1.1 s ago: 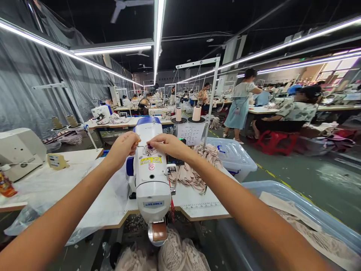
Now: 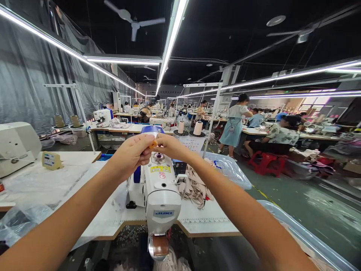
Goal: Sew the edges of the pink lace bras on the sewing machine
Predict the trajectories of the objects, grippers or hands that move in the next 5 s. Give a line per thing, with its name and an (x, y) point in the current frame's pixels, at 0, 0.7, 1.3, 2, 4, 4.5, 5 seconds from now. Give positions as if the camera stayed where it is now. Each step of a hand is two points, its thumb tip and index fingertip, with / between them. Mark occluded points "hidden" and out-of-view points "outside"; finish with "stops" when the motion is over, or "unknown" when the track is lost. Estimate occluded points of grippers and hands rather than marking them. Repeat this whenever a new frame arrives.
orange bobbin: (155, 143) (158, 148) (156, 149) (149, 163) hidden hidden outside
left hand: (153, 141)/(147, 152) (156, 144)/(150, 154) (157, 147)/(151, 153) (155, 161)/(149, 163) unknown

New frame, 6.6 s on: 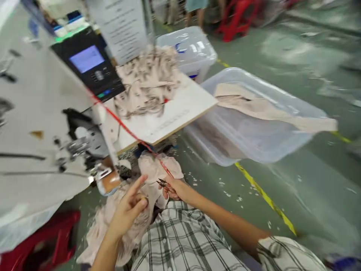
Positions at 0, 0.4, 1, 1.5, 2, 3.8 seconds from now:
thread snips on a red cord: (164, 184) (146, 197) (147, 196) (141, 197) (142, 198) hidden
left hand: (145, 200)/(143, 178) (139, 212)/(139, 186) (131, 217)/(127, 189) (131, 216)/(131, 193) (128, 209)/(127, 209) (106, 192)/(106, 188)
right hand: (164, 178)/(160, 186) (141, 195)/(146, 205) (140, 202)/(141, 206) (130, 206)/(137, 208) (130, 202)/(137, 205) (113, 189)/(121, 190)

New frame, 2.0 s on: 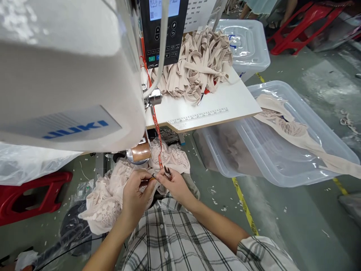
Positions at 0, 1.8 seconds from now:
left hand: (153, 180)/(152, 179) (137, 156)/(134, 153)
right hand: (156, 174)/(159, 179) (142, 156)/(147, 161)

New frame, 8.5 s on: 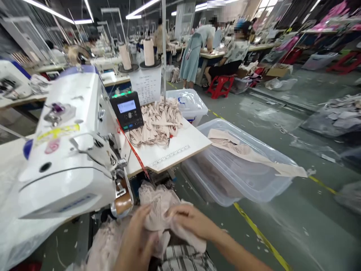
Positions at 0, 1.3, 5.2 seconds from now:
pink lace bra: (165, 213) (124, 224) (159, 207)
right hand: (172, 216)/(170, 219) (122, 197)/(136, 200) unknown

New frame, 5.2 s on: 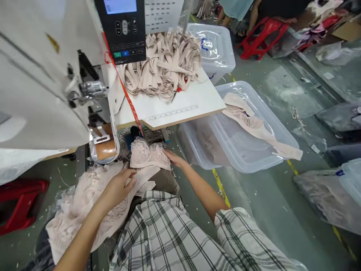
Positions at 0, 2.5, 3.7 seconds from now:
pink lace bra: (148, 161) (135, 171) (115, 174)
left hand: (134, 179)/(136, 175) (140, 192)/(132, 205) (91, 153)/(81, 162)

